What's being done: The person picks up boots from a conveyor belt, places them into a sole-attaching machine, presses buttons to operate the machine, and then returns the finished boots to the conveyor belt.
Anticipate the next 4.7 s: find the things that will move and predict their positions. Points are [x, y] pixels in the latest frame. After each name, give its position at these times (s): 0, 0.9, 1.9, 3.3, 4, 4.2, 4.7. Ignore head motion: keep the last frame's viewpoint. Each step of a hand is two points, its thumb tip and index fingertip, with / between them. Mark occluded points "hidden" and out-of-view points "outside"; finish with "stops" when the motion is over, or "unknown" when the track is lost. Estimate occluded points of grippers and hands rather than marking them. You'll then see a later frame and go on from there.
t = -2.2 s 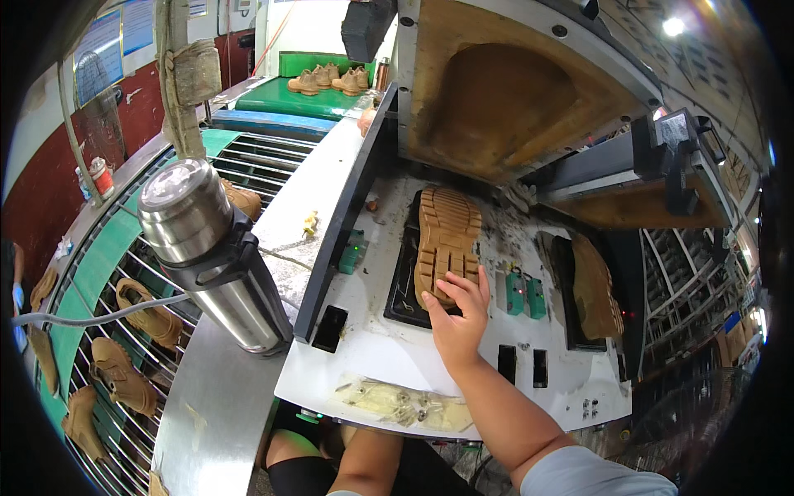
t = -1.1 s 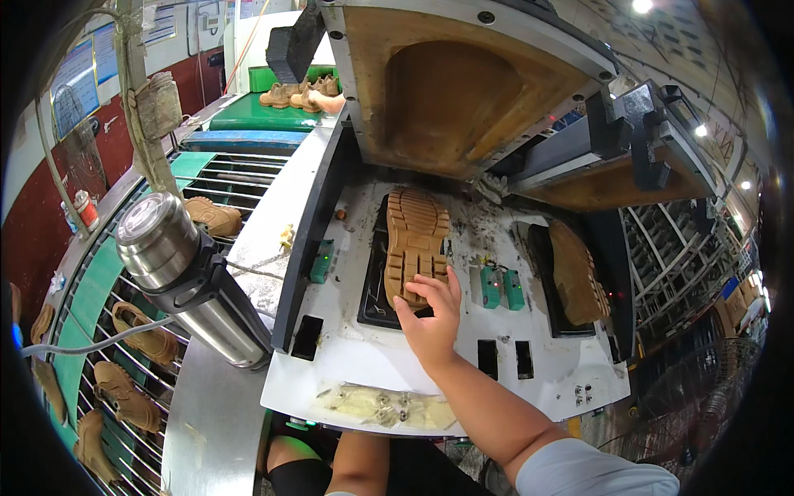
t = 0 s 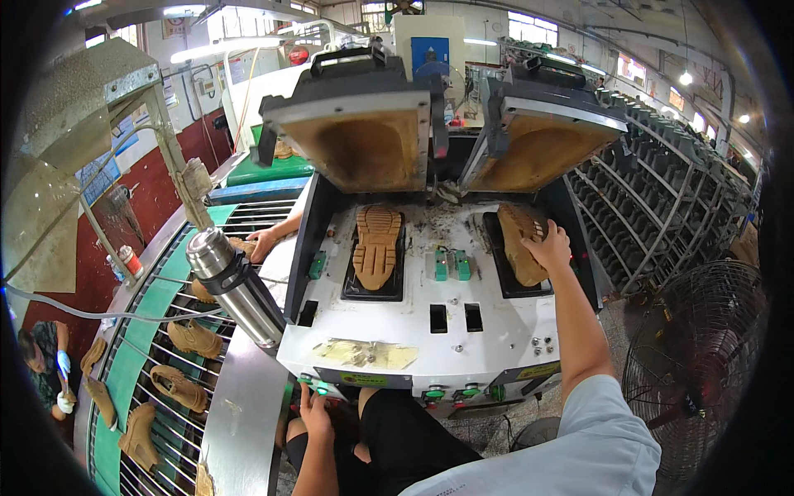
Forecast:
tan suede boot: [524, 243] [571, 275] [178, 445] [174, 418] stops
tan suede boot: hidden [138, 434] [138, 434] [135, 440] outside [293, 485] [414, 392]
left hand: [322, 395]/[310, 382] [346, 416]/[347, 411] [188, 444]/[169, 443] [125, 422]/[112, 421] [161, 472]/[178, 457] [226, 464]/[232, 450] [391, 480]/[383, 468]
right hand: [527, 244]/[551, 218] [549, 299]/[561, 286] [253, 476]/[245, 463] [241, 448]/[243, 445] [257, 474]/[237, 495] [331, 465]/[305, 483] [458, 419]/[427, 372]

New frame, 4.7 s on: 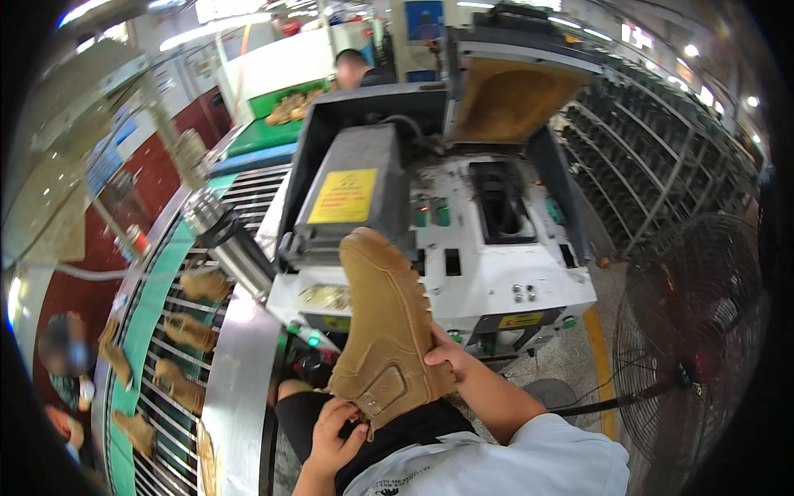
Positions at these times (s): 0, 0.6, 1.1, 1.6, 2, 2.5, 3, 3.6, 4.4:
tan suede boot: hidden hidden hidden hidden [355, 211] [355, 211] [372, 195] [345, 248] [169, 425]
tan suede boot: [385, 329] [524, 169] [502, 191] [508, 197] [508, 197] [508, 197] hidden hidden hidden
left hand: [365, 424]/[357, 410] [310, 375]/[316, 376] [310, 379]/[316, 377] [386, 370]/[389, 369] [450, 349]/[450, 352] [344, 354]/[350, 355] [343, 346]/[347, 347] [331, 346]/[347, 331] [164, 433]/[170, 429]
right hand: [427, 359]/[403, 313] [522, 174]/[538, 143] [492, 193]/[512, 172] [556, 272]/[565, 267] [575, 324]/[572, 336] [372, 279]/[372, 260] [362, 190]/[388, 177] [367, 234]/[371, 193] [343, 414]/[335, 402]

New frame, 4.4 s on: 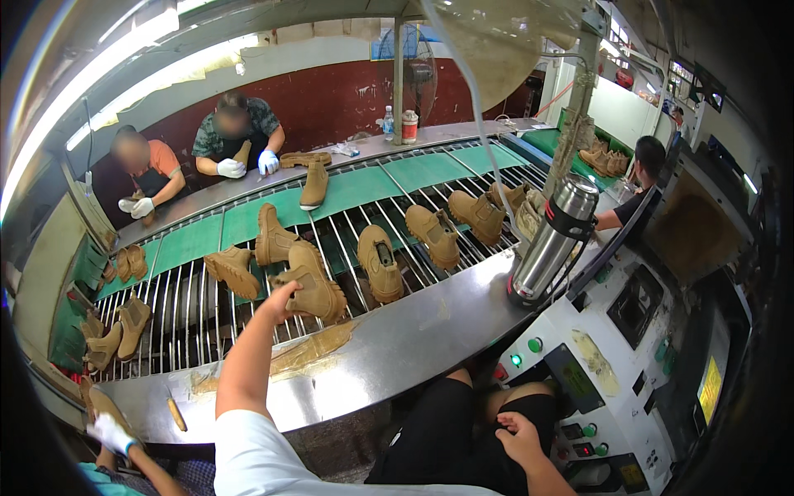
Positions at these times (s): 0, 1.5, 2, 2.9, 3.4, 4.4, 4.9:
tan suede boot: [311, 284] [329, 275] stops
tan suede boot: [273, 238] [266, 250] [403, 353] [581, 381] [623, 337] [645, 309] [647, 302]
left hand: [301, 286]/[306, 286] [254, 252]/[248, 249] [390, 398]/[422, 382] [521, 397]/[526, 396] [535, 402]/[539, 401] [514, 401]/[518, 402] [511, 398]/[516, 401]
right hand: [496, 432]/[498, 418] [378, 365]/[382, 361] [444, 360]/[407, 345] [587, 428]/[628, 357] [624, 356]/[665, 319] [645, 290]/[666, 295] [640, 306]/[653, 294]

